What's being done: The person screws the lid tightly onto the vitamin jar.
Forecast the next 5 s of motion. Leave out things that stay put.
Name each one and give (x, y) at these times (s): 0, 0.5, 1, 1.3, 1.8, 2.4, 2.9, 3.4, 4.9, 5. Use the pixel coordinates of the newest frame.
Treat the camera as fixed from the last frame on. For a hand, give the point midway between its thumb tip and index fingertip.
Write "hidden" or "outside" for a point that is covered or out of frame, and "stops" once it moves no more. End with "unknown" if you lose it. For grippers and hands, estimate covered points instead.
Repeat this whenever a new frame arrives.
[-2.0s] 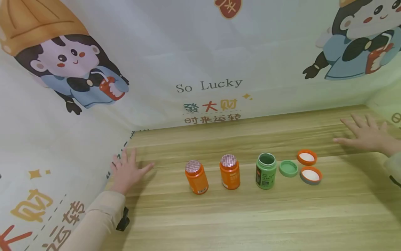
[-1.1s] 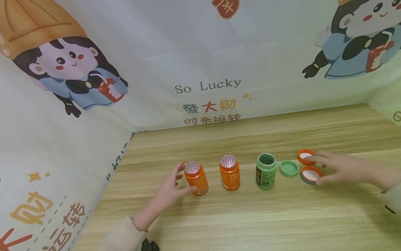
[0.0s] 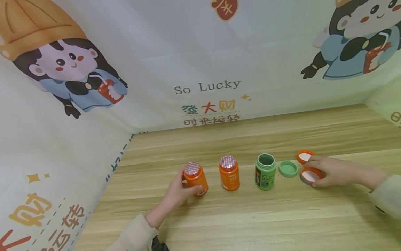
grey lid with orange inner rim: (311, 176) (312, 169) (280, 132) (252, 129) (211, 145) (205, 158) (197, 163) (196, 166) (192, 164) (192, 165)
left hand: (193, 174) (192, 172) (193, 171) (195, 170) (197, 169) (198, 168) (199, 170) (198, 169) (201, 175) (201, 175)
right hand: (295, 174) (295, 165) (266, 134) (240, 132) (204, 144) (196, 157) (190, 164) (189, 166) (187, 164) (187, 164)

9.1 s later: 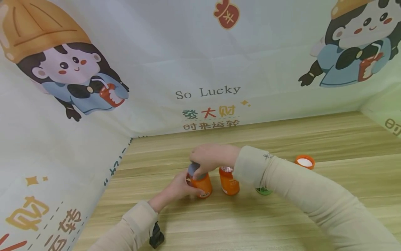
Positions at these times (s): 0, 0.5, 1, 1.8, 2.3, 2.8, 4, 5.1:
orange lid: (305, 162) (305, 162) (305, 162) (305, 162) (305, 162) (305, 162) (303, 160) (243, 159)
left hand: (199, 178) (198, 179) (199, 179) (187, 173) (198, 157) (224, 161) (225, 174) (223, 174)
right hand: (190, 169) (190, 173) (189, 171) (217, 142) (263, 151) (288, 159) (289, 159) (234, 156)

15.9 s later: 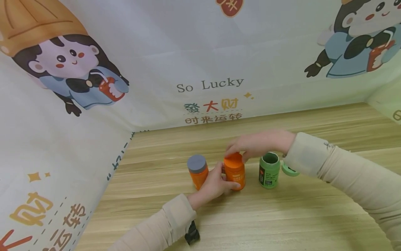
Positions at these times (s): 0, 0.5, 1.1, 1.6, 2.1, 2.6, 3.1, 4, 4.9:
green lid: (289, 169) (289, 169) (289, 169) (289, 169) (289, 169) (289, 169) (289, 169) (291, 166) (290, 150)
left hand: (228, 172) (228, 172) (228, 172) (228, 172) (229, 172) (228, 172) (225, 161) (262, 160) (262, 169)
right hand: (227, 159) (227, 160) (226, 157) (226, 160) (227, 159) (228, 160) (237, 143) (278, 165) (275, 150)

